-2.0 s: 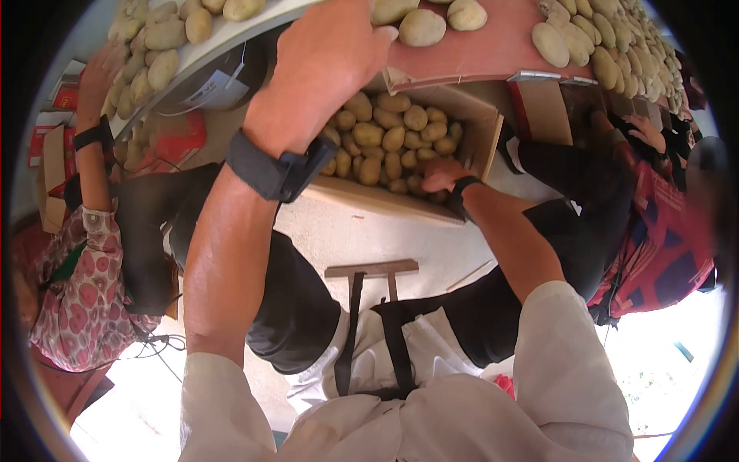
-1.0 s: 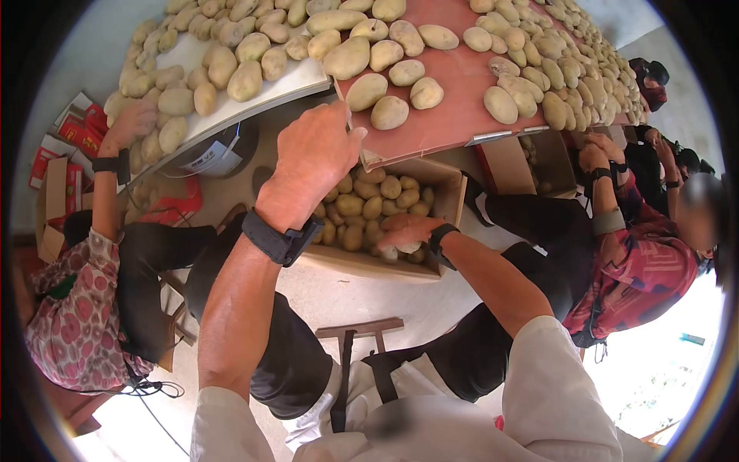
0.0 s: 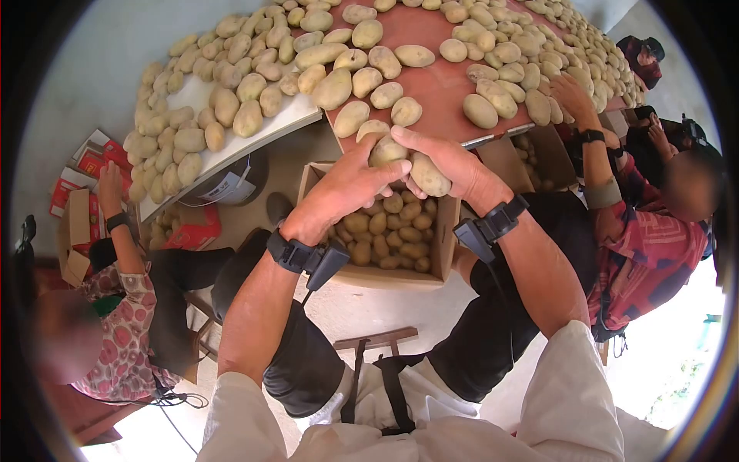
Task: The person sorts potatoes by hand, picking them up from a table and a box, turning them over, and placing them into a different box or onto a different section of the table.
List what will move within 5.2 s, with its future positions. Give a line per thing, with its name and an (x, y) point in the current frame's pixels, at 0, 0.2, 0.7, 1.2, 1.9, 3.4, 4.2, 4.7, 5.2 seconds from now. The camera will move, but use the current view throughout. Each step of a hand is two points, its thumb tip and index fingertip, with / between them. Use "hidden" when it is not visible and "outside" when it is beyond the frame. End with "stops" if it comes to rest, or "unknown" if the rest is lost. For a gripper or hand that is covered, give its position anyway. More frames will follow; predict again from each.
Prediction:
long pale potato: (388, 151) (369, 139) (375, 123) (422, 123) (431, 82) stops
small oval potato: (430, 174) (441, 149) (426, 86) (452, 74) stops
left hand: (412, 165)/(395, 148) (380, 124)/(383, 133) (368, 90)/(390, 109) (399, 100)/(403, 108) (371, 101)/(385, 107) unknown
right hand: (398, 129)/(392, 158) (429, 105)/(421, 123) (461, 87)/(452, 95) (426, 106)/(418, 119) (442, 95)/(439, 97) (340, 212)/(337, 189) (335, 213)/(332, 207) (346, 233)/(338, 213) (365, 225)/(359, 206)

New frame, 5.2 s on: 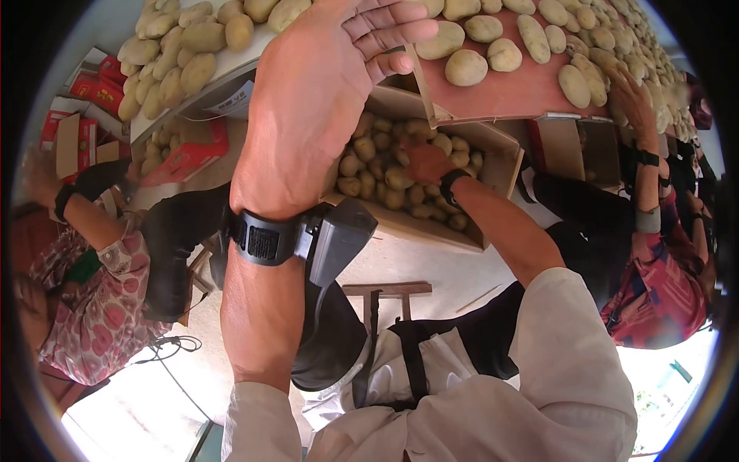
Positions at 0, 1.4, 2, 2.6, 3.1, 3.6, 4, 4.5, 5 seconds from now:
large pale potato: hidden (545, 80) (556, 90) (546, 90) (548, 84) (541, 69) stops
right hand: (408, 170)/(404, 145) (554, 104)/(567, 79) (561, 107)/(578, 94) (559, 109)/(577, 86) (553, 104)/(578, 83) (574, 30)/(579, 18) (610, 51)/(602, 35) (635, 63)/(622, 52) (657, 91)/(641, 77)

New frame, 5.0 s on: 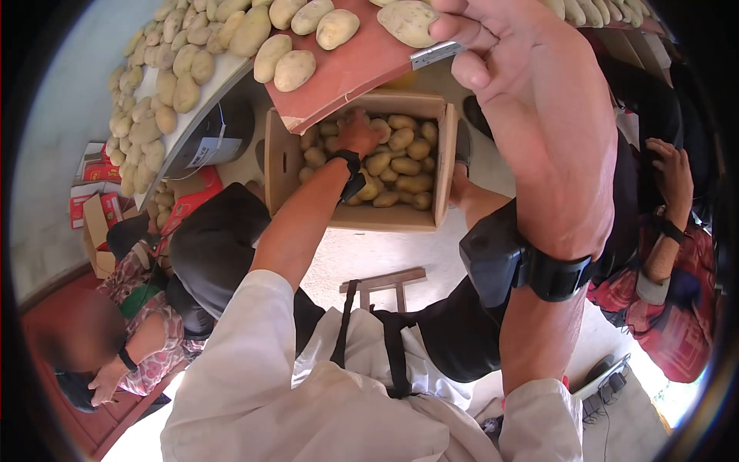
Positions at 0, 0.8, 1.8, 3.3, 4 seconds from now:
rounded tan potato: hidden hidden (373, 163) (363, 55) outside
oval tan potato: hidden hidden (374, 198) (357, 130) (379, 99)
left hand: (387, 132)/(362, 109) (384, 132)/(364, 117) (393, 176)/(386, 168) (347, 66)/(353, 54) outside
right hand: outside (496, 21)/(458, 12) outside (557, 33)/(525, 3) (581, 62)/(542, 22)

